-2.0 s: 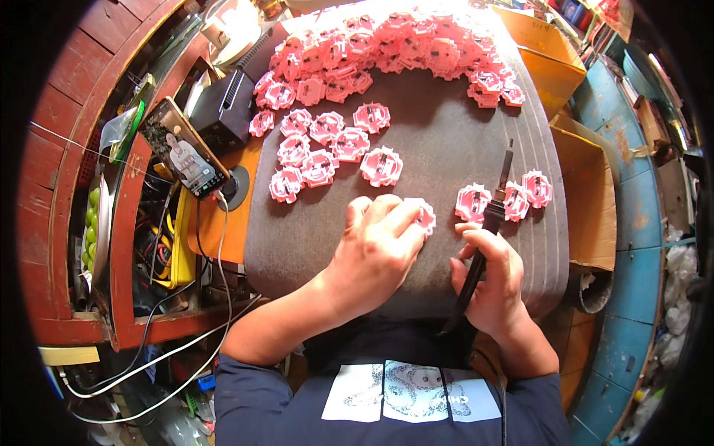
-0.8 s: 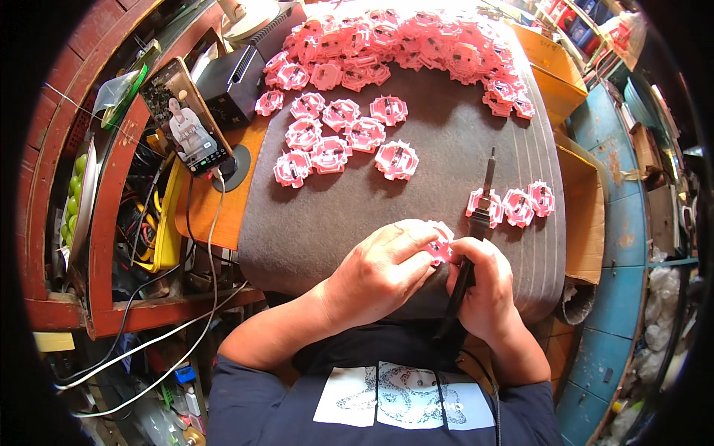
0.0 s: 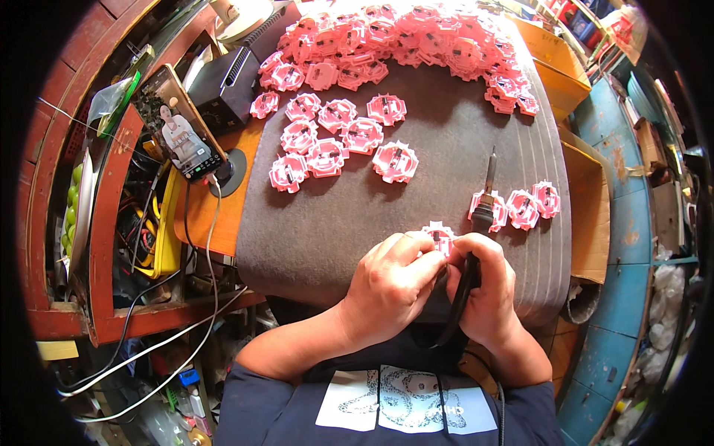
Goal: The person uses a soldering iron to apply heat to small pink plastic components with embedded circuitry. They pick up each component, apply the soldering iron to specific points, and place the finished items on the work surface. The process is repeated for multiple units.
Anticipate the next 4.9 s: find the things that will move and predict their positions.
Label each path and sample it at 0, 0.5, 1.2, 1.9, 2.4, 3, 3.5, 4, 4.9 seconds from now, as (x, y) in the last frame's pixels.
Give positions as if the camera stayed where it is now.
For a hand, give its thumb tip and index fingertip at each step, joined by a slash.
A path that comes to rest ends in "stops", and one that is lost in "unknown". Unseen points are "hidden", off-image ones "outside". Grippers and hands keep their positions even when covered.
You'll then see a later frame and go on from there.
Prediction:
black soldering iron: (482, 219) (485, 248) (490, 277) (484, 307) (485, 307) (484, 307) (490, 304) (488, 302) (489, 265)
right hand: (451, 267)/(456, 240) (446, 288)/(453, 270) (475, 328)/(491, 285) (482, 329)/(485, 317) (481, 330)/(483, 317) (481, 330)/(482, 317) (485, 331)/(491, 315) (485, 328)/(490, 312) (460, 307)/(480, 288)

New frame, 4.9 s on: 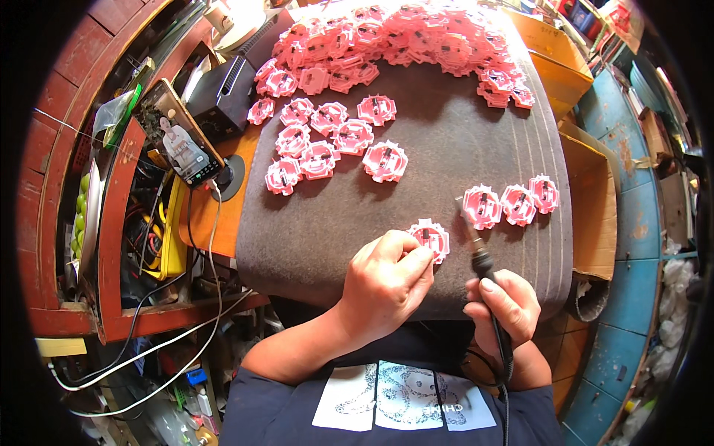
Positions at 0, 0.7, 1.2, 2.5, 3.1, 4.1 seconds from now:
black soldering iron: (482, 263) (479, 210) (480, 206) (428, 204) (453, 199) (449, 223)
pink plastic component: (430, 240) (431, 239) (429, 240) (460, 218) stops
pink plastic component: (385, 162) (385, 162) (385, 162) (401, 233) stops
left hand: (426, 267)/(429, 255) (430, 265)/(433, 253) (429, 265)/(433, 253) (385, 266)/(396, 222) (413, 255)/(418, 239) (406, 252)/(414, 240)
right hand: (454, 306)/(472, 286) (444, 271)/(449, 237) (454, 268)/(451, 231) (401, 261)/(389, 231) (425, 251)/(428, 225) (419, 280)/(413, 252)

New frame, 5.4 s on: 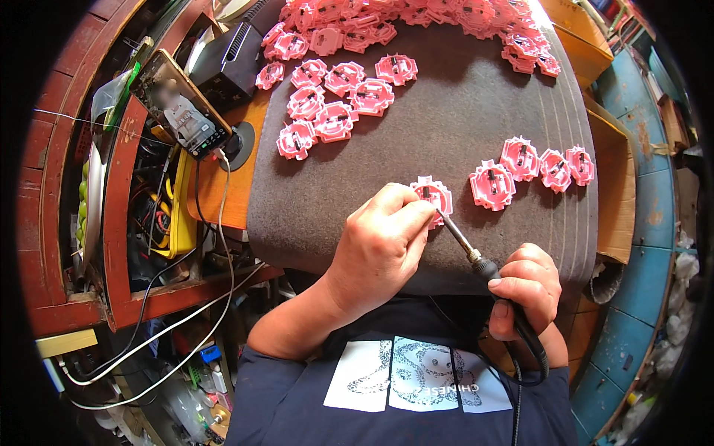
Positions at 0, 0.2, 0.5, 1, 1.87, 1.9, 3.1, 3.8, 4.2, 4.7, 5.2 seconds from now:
black soldering iron: (485, 269) (485, 269) (485, 270) (487, 269) (506, 246) (506, 246) (505, 238) (505, 196) (482, 150) (518, 152) (480, 168)
pink plastic component: (432, 200) (431, 200) (431, 199) (432, 199) (432, 200) (432, 200) (429, 203) (451, 198) (458, 188) (497, 161) (505, 167)
pink plastic component: (396, 69) (396, 69) (396, 69) (396, 69) (396, 69) (396, 69) (396, 69) (396, 69) (401, 69) (441, 159) (438, 183)
left hand: (425, 221)/(432, 211) (425, 221)/(432, 211) (430, 223)/(433, 211) (425, 222)/(432, 210) (430, 221)/(434, 211) (430, 221)/(434, 211) (420, 223)/(428, 212) (439, 222)/(444, 207) (400, 103)/(396, 76) (423, 197)/(450, 175) (431, 208)/(444, 191)
right hand: (490, 294)/(493, 281) (490, 295)/(493, 280) (492, 291)/(493, 281) (493, 292)/(497, 281) (492, 279)/(510, 264) (491, 277)/(510, 263) (476, 275)/(483, 261) (464, 251)/(474, 217) (464, 204)/(457, 166) (479, 199)/(492, 161) (449, 218)/(448, 189)

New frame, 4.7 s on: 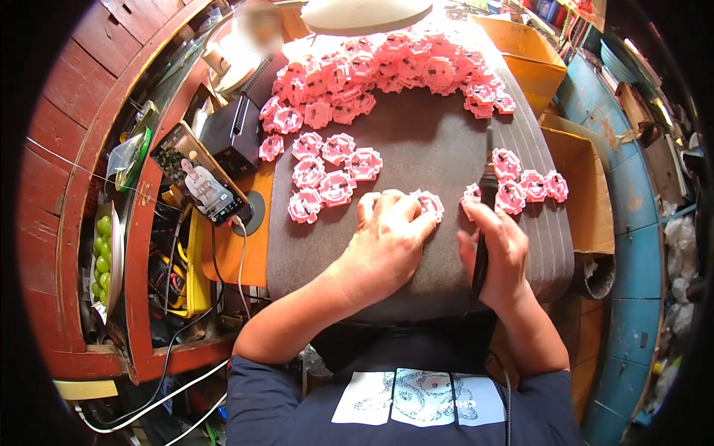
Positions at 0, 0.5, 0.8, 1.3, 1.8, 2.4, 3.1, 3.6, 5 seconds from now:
black soldering iron: (488, 190) (459, 209) (465, 210) (450, 201) (453, 228) (481, 240) (469, 288) (470, 288) (467, 222)
pink plastic component: (427, 207) (427, 227) (432, 237) (428, 230) (426, 236) (420, 236) stops
left hand: (417, 241)/(436, 219) (425, 249)/(433, 233) (424, 254)/(437, 245) (426, 246)/(432, 236) (426, 256)/(430, 240) (421, 256)/(421, 248) stops
right hand: (462, 234)/(467, 202) (441, 254)/(436, 230) (449, 254)/(445, 234) (442, 241)/(437, 220) (435, 276)/(429, 253) (466, 308)/(475, 256) (471, 310)/(470, 296) (472, 308)/(471, 297) (450, 263)/(448, 241)

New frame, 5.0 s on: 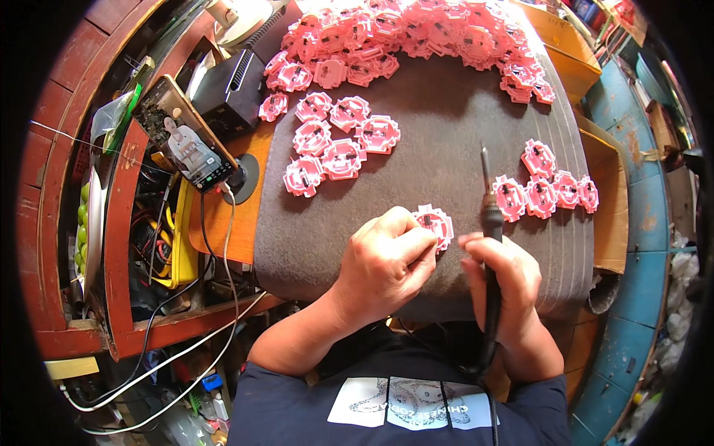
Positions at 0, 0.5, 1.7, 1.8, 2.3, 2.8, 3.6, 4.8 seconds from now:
black soldering iron: (492, 220) (463, 192) (489, 188) (506, 184) (487, 242) (457, 236) (469, 261) (473, 311)
pink plastic component: (433, 227) (435, 227) (455, 213) (467, 207) stops
pink plastic component: (343, 159) (343, 159) (349, 154) (351, 164) (404, 245) (417, 248) stops
left hand: (431, 249)/(435, 240) (429, 250)/(435, 238) (358, 189)/(352, 165) (361, 196)/(359, 175) (378, 272)/(412, 241) (411, 280)/(420, 252) (422, 269)/(424, 257) (415, 266)/(418, 257)
right hand: (463, 263)/(468, 241) (442, 255)/(445, 214) (463, 230)/(467, 200) (475, 228)/(480, 195) (430, 289)/(450, 269) (426, 274)/(426, 261) (426, 300)/(429, 284) (466, 336)/(471, 321)

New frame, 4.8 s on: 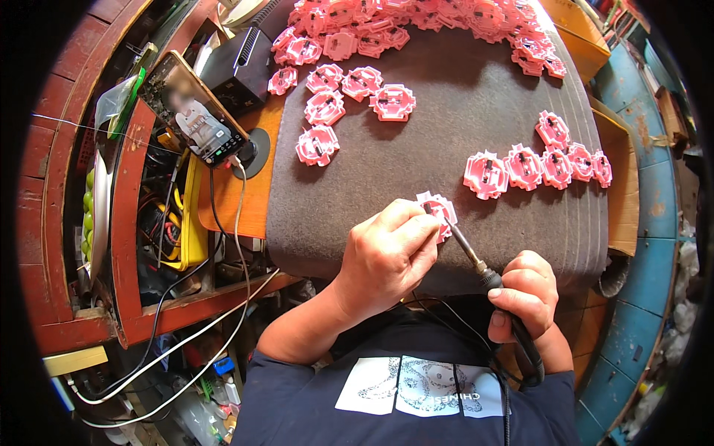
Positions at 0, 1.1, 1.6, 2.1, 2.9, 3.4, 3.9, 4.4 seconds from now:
black soldering iron: (492, 281) (488, 285) (488, 225) (471, 173) (464, 171) (466, 165) (511, 149) (457, 170)
pink plastic component: (436, 215) (436, 215) (436, 215) (438, 216) (437, 214) (436, 212) (471, 176) (478, 176)
pink plastic component: (393, 103) (393, 103) (393, 103) (393, 103) (393, 103) (393, 103) (403, 128) (419, 202)
left hand: (432, 235)/(436, 226) (432, 232)/(435, 227) (435, 238)/(436, 226) (433, 232)/(437, 224) (430, 234)/(433, 223) (429, 230)/(430, 207) (408, 150)/(411, 132) (417, 232)/(423, 219)
right hand: (485, 308)/(491, 292) (484, 307)/(487, 295) (479, 263)/(480, 245) (445, 243)/(446, 201) (444, 238)/(440, 199) (447, 231)/(444, 192) (466, 213)/(482, 169) (436, 234)/(425, 192)

